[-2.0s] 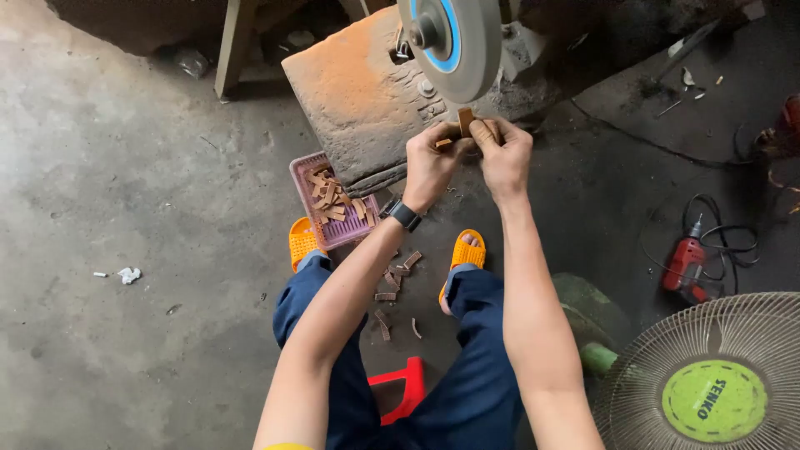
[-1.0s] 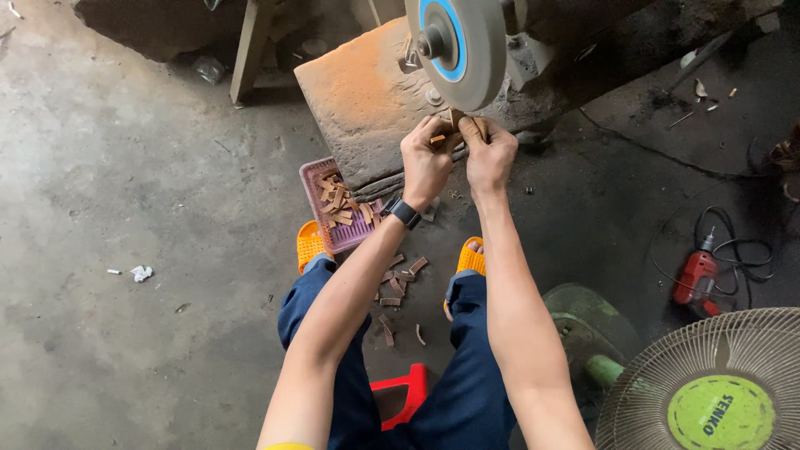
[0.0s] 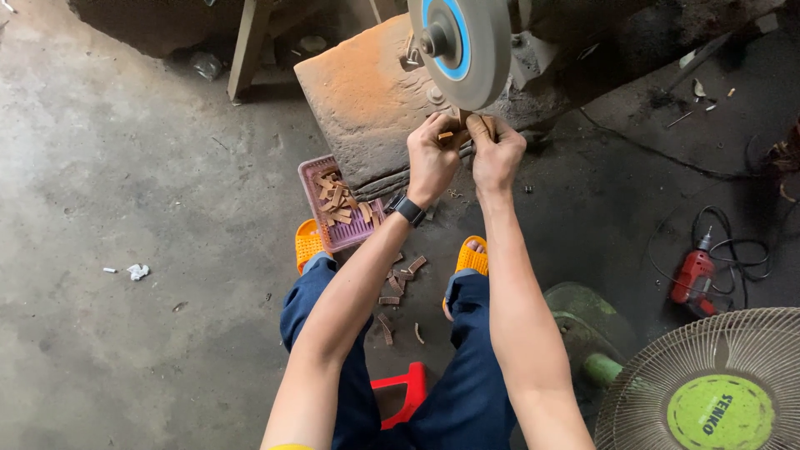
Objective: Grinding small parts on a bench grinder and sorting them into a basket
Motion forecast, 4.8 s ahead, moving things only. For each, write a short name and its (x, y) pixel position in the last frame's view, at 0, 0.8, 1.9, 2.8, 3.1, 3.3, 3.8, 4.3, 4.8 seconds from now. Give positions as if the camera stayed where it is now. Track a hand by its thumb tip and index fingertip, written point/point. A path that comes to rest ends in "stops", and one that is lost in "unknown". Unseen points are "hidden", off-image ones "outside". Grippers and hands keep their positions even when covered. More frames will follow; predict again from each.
small curved brown piece: (462, 117) (458, 116) (458, 115) (461, 133) (463, 116) (449, 109) (471, 112) (438, 116) (463, 116)
handful of rough brown pieces: (445, 135) (440, 135) (439, 134) (422, 136) (417, 137) (413, 130) (432, 124) (408, 136) (431, 129)
handful of smooth brown pieces: (490, 126) (486, 125) (485, 125) (469, 160) (467, 155) hidden hidden hidden hidden
left hand: (469, 129)/(465, 129) (464, 128)/(460, 128) (464, 128)/(459, 128) (449, 148)/(445, 133) (447, 128)/(445, 124) (442, 117)/(442, 114) (465, 112)/(462, 118) (424, 124)/(418, 113) (461, 118)/(452, 122)
right hand: (465, 112)/(470, 134) (459, 110)/(466, 136) (460, 108)/(467, 134) (467, 134)/(468, 153) (468, 120)/(478, 134) (462, 113)/(467, 128) (485, 106)/(485, 113) (446, 120)/(451, 138) (476, 120)/(472, 131)

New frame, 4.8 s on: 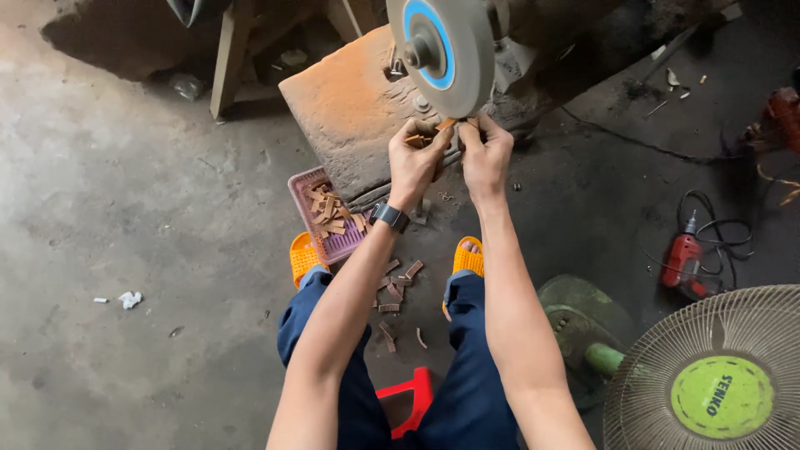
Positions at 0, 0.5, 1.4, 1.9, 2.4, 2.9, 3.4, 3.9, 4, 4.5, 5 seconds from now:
small curved brown piece: (449, 124) (448, 122) (436, 128) (440, 148) (459, 121) (423, 120) (449, 123) (445, 124) (444, 126) (446, 127) hidden
handful of rough brown pieces: (419, 139) (420, 132) (406, 144) (405, 157) (422, 136) (388, 144) (420, 136) (417, 136) (417, 137) (417, 141) (414, 179)
left hand: (447, 126)/(439, 130) (451, 122)/(442, 126) (431, 137)/(421, 138) (432, 152)/(429, 143) (452, 124)/(450, 129) (410, 131)/(408, 127) (447, 125)/(439, 125) (443, 127)/(435, 125) (443, 127)/(435, 127) (446, 133)/(437, 134) (440, 180)/(430, 172)
right hand: (461, 127)/(458, 138) (466, 120)/(460, 131) (445, 137)/(442, 149) (438, 154)/(436, 158) (474, 118)/(473, 126) (430, 117)/(438, 137) (466, 124)/(464, 140) (463, 125)/(456, 138) (462, 127)/(460, 145) (463, 132)/(459, 140) (459, 145)/(465, 157)

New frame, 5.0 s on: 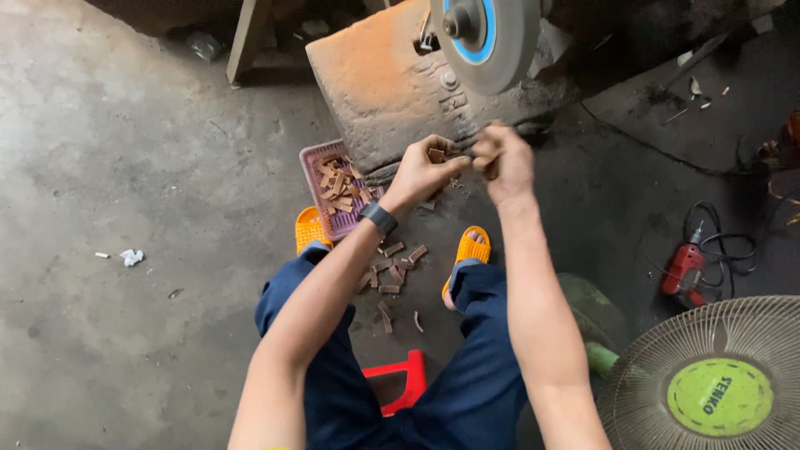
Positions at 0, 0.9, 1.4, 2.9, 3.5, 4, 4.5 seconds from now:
small curved brown piece: hidden (488, 159) (483, 117) (475, 101) stops
handful of rough brown pieces: (439, 156) (461, 181) (459, 156) hidden hidden hidden hidden
handful of smooth brown pieces: (490, 166) (519, 155) (516, 142) (501, 114) (503, 114) stops
left hand: (465, 159)/(455, 150) (490, 140)/(489, 170) (484, 131)/(478, 134) (475, 113)/(472, 117) (480, 114)/(477, 115) (485, 114)/(481, 114) (487, 113)/(484, 115)
right hand: (488, 124)/(493, 137) (498, 144)/(498, 140) (495, 130)/(493, 129) (473, 96)/(478, 101) (480, 96)/(482, 103) (481, 96)/(486, 102) (487, 93)/(490, 110)

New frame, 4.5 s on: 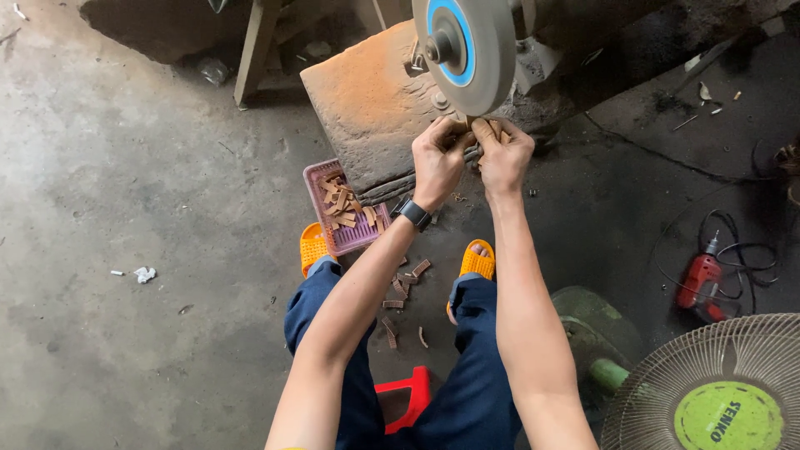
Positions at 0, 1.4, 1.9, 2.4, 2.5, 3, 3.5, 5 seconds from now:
small curved brown piece: (461, 120) (446, 136) (456, 120) (476, 117) (460, 114) (442, 127) (460, 122) (447, 123)
handful of rough brown pieces: hidden hidden (422, 142) (436, 131) (429, 131) (414, 149) (433, 136) (419, 144)
handful of smooth brown pieces: (496, 131) (464, 155) (471, 151) (467, 152) (466, 152) (462, 154) (478, 150) (470, 143)
left hand: (473, 132)/(470, 134) (441, 149)/(437, 152) (443, 126)/(442, 124) (464, 118)/(464, 122) (452, 117)/(449, 120) (436, 134)/(427, 126) (456, 126)/(444, 128) (441, 139)/(430, 139)
right hand: (473, 112)/(476, 128) (437, 133)/(448, 149) (466, 125)/(472, 134) (486, 110)/(490, 128) (476, 116)/(480, 132) (452, 128)/(456, 142) (475, 129)/(473, 138) (452, 136)/(454, 145)

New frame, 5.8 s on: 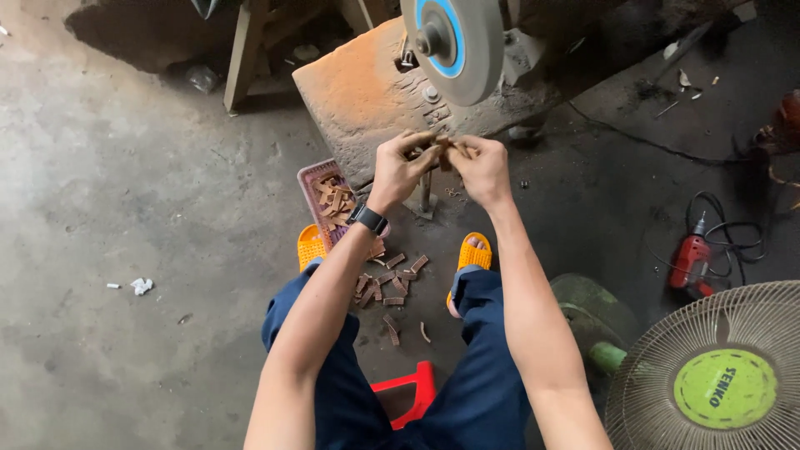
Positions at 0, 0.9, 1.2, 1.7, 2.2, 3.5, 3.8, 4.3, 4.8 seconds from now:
small curved brown piece: (444, 141) (436, 110) (435, 118) (456, 113) (454, 113) (446, 116) (445, 150) hidden hidden
handful of rough brown pieces: (415, 151) (412, 130) (408, 140) (429, 126) (431, 125) (420, 135) (418, 173) (315, 172) (335, 183)
handful of smooth brown pieces: hidden hidden (453, 145) hidden hidden (473, 128) (459, 173) (352, 255) (340, 255)
left hand: (441, 148)/(437, 136) (429, 117)/(425, 120) (422, 127)/(415, 101) (454, 114)/(447, 112) (456, 115)/(448, 113) (440, 126)/(432, 124) (440, 165)/(431, 154) (300, 149)/(292, 148) (332, 160)/(340, 154)
right hand: (447, 148)/(444, 145) (452, 109)/(457, 129) (441, 120)/(451, 138) (471, 118)/(475, 131) (469, 113)/(471, 130) (458, 124)/(461, 138) (442, 142)/(444, 149) (355, 257)/(355, 259) (344, 238)/(345, 226)

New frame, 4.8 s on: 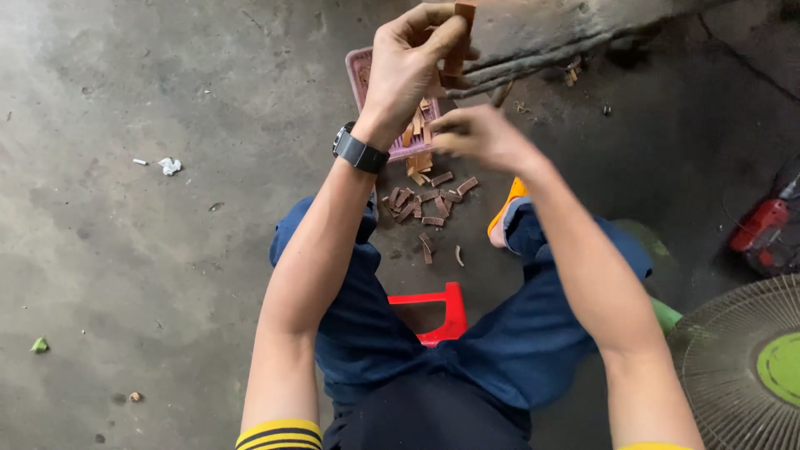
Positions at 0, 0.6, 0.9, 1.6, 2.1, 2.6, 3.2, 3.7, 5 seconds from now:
small curved brown piece: (464, 18) (622, 69) (644, 20) outside outside outside outside outside outside
handful of rough brown pieces: (452, 65) (581, 104) (615, 51) hidden hidden hidden hidden hidden hidden
left hand: (459, 27)/(467, 20) (628, 58)/(595, 89) (657, 49)/(650, 34) (616, 15)/(618, 10) (610, 14)/(612, 13) (620, 13)/(620, 13) (627, 12)/(631, 9) (632, 10)/(634, 6) (620, 12)/(623, 7)
right hand: (429, 144)/(427, 130) (610, 79)/(618, 58) (653, 19)/(654, 18) outside outside outside outside outside outside

